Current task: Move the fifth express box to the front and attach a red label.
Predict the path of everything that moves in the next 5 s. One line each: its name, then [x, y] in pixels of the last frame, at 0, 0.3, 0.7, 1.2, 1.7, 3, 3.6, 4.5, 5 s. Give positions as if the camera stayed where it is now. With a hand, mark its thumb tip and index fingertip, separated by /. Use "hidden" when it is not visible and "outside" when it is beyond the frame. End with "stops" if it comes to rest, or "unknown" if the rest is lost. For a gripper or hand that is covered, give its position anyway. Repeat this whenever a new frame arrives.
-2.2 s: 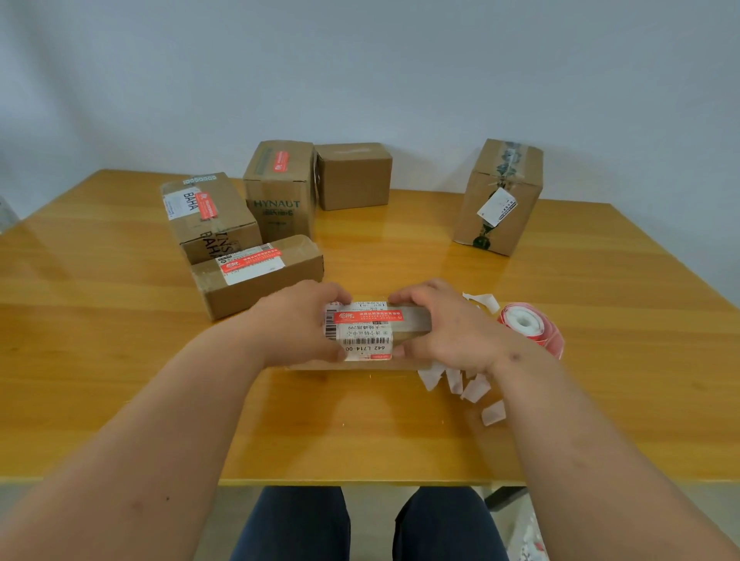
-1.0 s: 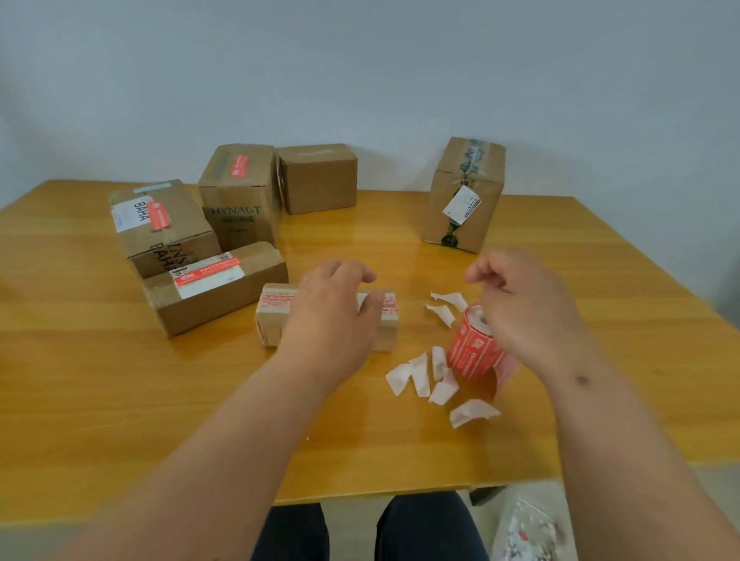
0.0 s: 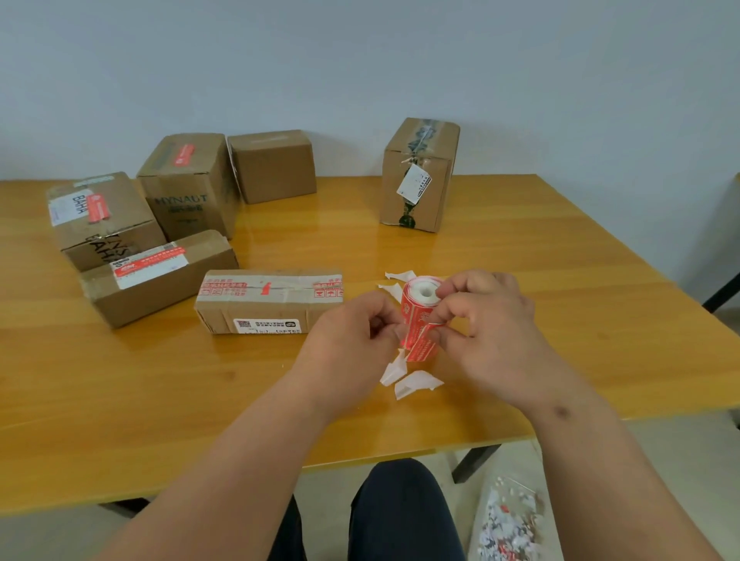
red label strip: hidden hidden hidden hidden [388, 348] [388, 322] [390, 322] [373, 311] [358, 291]
left hand: [404, 324]/[403, 331] [405, 328]/[409, 328] [408, 324]/[407, 340] [396, 318]/[397, 342] [397, 318]/[396, 342] [400, 307]/[394, 333] [408, 299]/[394, 329] [374, 302]/[376, 320] [359, 283]/[362, 295]
right hand: [424, 331]/[423, 327] [404, 337]/[407, 331] [407, 332]/[410, 328] [402, 331]/[412, 339] [398, 336]/[407, 330] [391, 334]/[404, 319] [388, 330]/[398, 324] [392, 344]/[409, 338] [383, 351]/[405, 337]

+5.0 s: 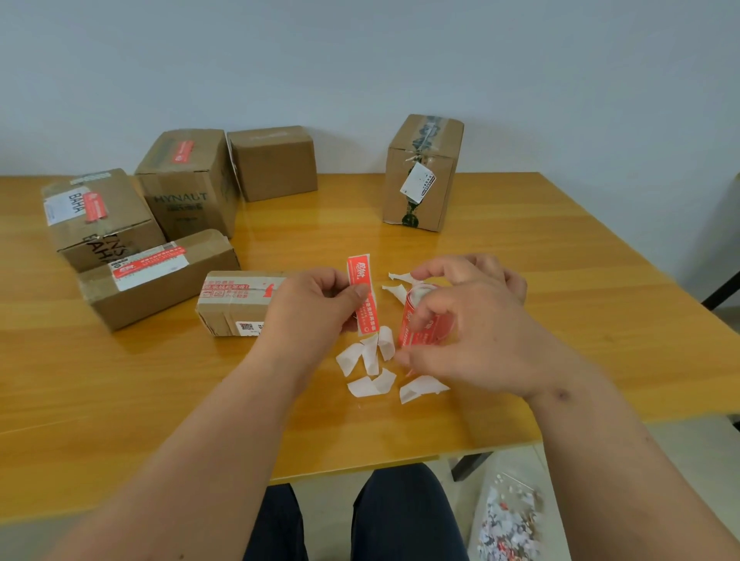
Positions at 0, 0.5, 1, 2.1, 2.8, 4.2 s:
roll of red labels: [425, 320] [400, 318] stops
red label strip: [363, 294] [373, 329] [325, 334] [322, 291] [262, 268] [272, 283]
left hand: [364, 286]/[367, 298] [378, 319]/[379, 319] [348, 302]/[332, 291] [319, 290]/[324, 289] [227, 248]/[225, 253] [251, 282]/[254, 265]
right hand: [390, 357]/[412, 342] [385, 273]/[389, 299] [352, 287]/[344, 304] [326, 286]/[316, 300] [393, 319]/[385, 331] [293, 266]/[289, 267]

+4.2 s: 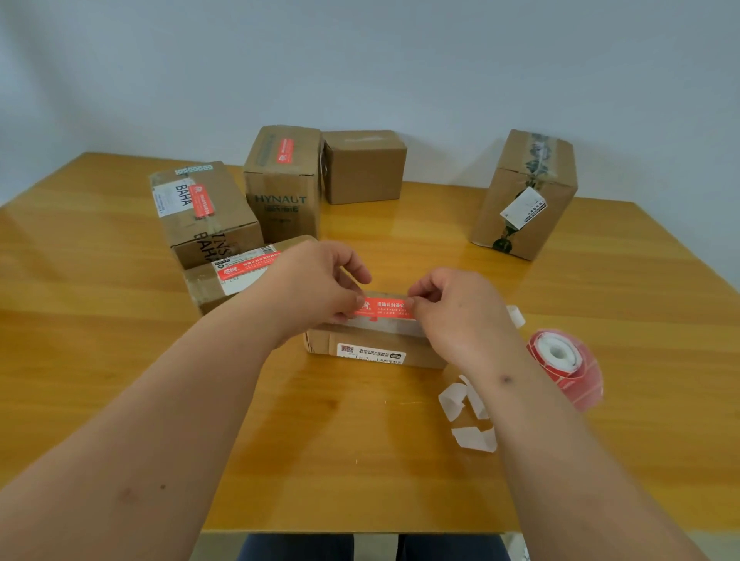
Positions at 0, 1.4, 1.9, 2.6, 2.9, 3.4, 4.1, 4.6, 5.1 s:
long narrow cardboard box with red-printed tape: [376, 335] [376, 335] [376, 335] [376, 335] [376, 335] [376, 335] [376, 335] [376, 335] [362, 347]
red label strip: [383, 308] [385, 312] [379, 312] [375, 312] [379, 315] [379, 317] [381, 318] [378, 324] [200, 274]
left hand: [361, 304]/[366, 286] [358, 300]/[368, 273] [342, 300]/[345, 278] [374, 304]/[346, 270] [372, 316]/[341, 266] [374, 317]/[341, 271] [377, 295]/[340, 271] [367, 318]/[336, 267] [353, 310]/[338, 277]
right hand: [406, 292]/[400, 292] [408, 300]/[403, 299] [413, 299]/[413, 293] [409, 300]/[414, 286] [391, 311]/[414, 286] [385, 318]/[412, 287] [397, 294]/[415, 293] [413, 316]/[412, 290] [384, 376]/[395, 297]

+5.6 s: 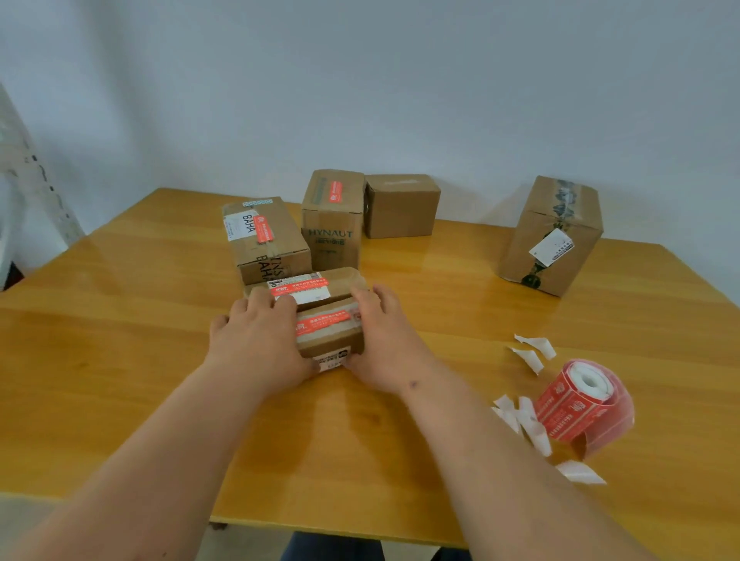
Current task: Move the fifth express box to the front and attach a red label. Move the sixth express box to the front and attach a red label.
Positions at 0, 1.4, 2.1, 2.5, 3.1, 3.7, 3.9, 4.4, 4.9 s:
long narrow cardboard box with red-printed tape: [314, 335] [253, 316] stops
large cardboard box with dark green tape: [552, 236] [561, 224] [510, 237] [430, 293] [430, 327] [421, 330] stops
roll of red labels: [582, 401] [582, 401] [582, 401] [582, 401] [582, 401] [591, 398] [595, 400] stops
left hand: [328, 357]/[297, 302] [496, 267]/[481, 231] [490, 225]/[501, 229] [472, 310]/[486, 315] [526, 321]/[535, 291] [602, 427]/[614, 412] [616, 438]/[613, 423] [615, 418]/[621, 438] [594, 410]/[605, 444]
right hand: [338, 355]/[350, 282] [531, 233]/[571, 210] [524, 219]/[537, 221] [464, 310]/[475, 254] [580, 298]/[551, 273] [630, 428]/[615, 415] [612, 427]/[612, 425] [604, 422]/[606, 420] [592, 424]/[604, 427]

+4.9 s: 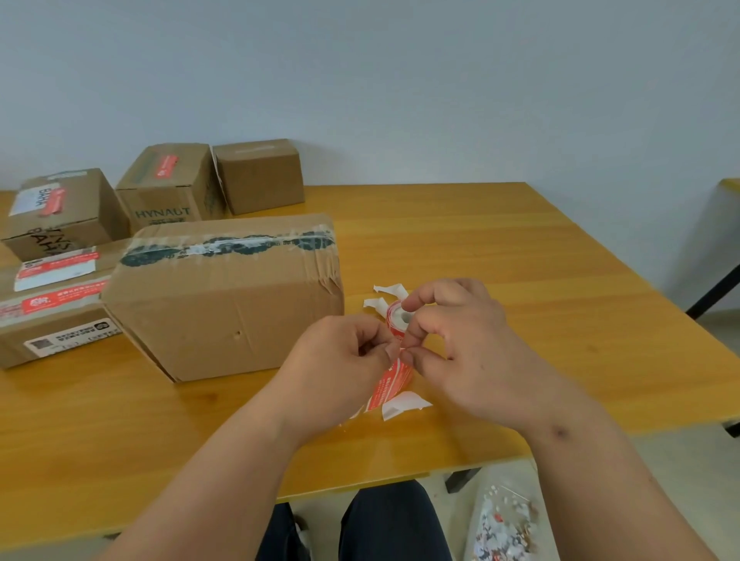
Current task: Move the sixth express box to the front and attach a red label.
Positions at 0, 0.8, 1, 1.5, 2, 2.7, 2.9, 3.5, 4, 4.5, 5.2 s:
roll of red labels: [404, 331] [402, 330] [407, 329] [403, 330] [402, 331] [403, 333] [403, 334] [405, 335] [405, 337] [403, 343] [393, 356]
red label strip: [387, 382] [379, 375] [381, 373] [378, 364] [372, 361] [375, 345] [375, 343] [379, 339] [377, 334] [362, 327] [373, 335]
left hand: [396, 340]/[399, 369] [388, 337]/[387, 365] [395, 333]/[394, 361] [396, 339]/[395, 361] [386, 328]/[390, 349] [382, 326]/[380, 344] [380, 323]/[382, 339] [385, 336]/[388, 347] [384, 342]/[382, 354] [362, 320]/[363, 336] [371, 334]/[375, 343]
right hand: [398, 354]/[404, 353] [399, 356]/[398, 357] [391, 356]/[391, 334] [380, 357]/[395, 353] [384, 361]/[403, 362] [373, 355]/[377, 341] [377, 357]/[382, 337] [378, 356]/[387, 342] [381, 361]/[391, 348] [386, 374]/[401, 365] [368, 302]/[361, 297]

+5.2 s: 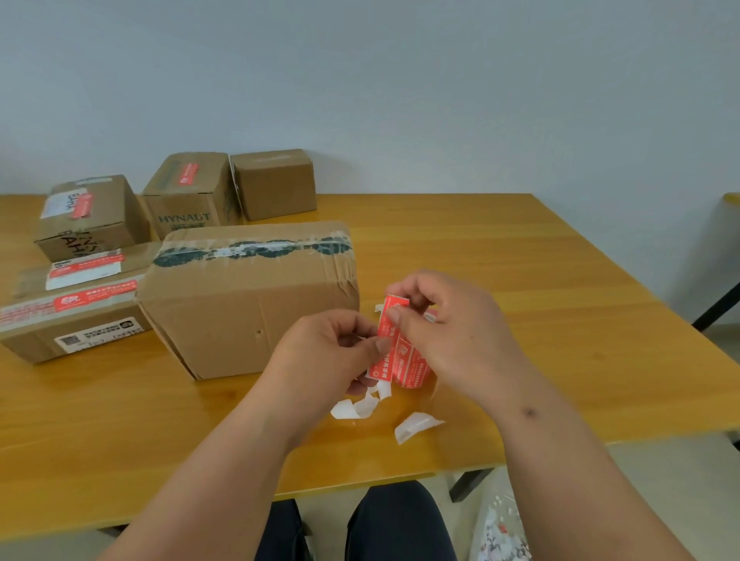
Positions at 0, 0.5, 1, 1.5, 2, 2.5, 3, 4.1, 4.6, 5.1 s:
red label strip: [388, 337] [389, 322] [370, 322] [361, 312] [363, 344] [409, 291] [359, 302] [238, 213] [242, 231] [254, 244]
left hand: [387, 336]/[390, 344] [355, 354]/[368, 364] [350, 357]/[362, 371] [351, 335]/[364, 352] [351, 342]/[360, 364] [330, 387]/[310, 408] [351, 317]/[354, 299] [189, 197]/[190, 204] [201, 218]/[199, 231] [220, 231]/[216, 244]
right hand: [385, 305]/[379, 300] [398, 289]/[396, 287] [379, 292]/[381, 259] [360, 330]/[356, 346] [366, 334]/[370, 356] [451, 282]/[443, 303] [365, 291]/[364, 313] [280, 201]/[267, 196] [277, 216]/[264, 220] [284, 221]/[274, 228]

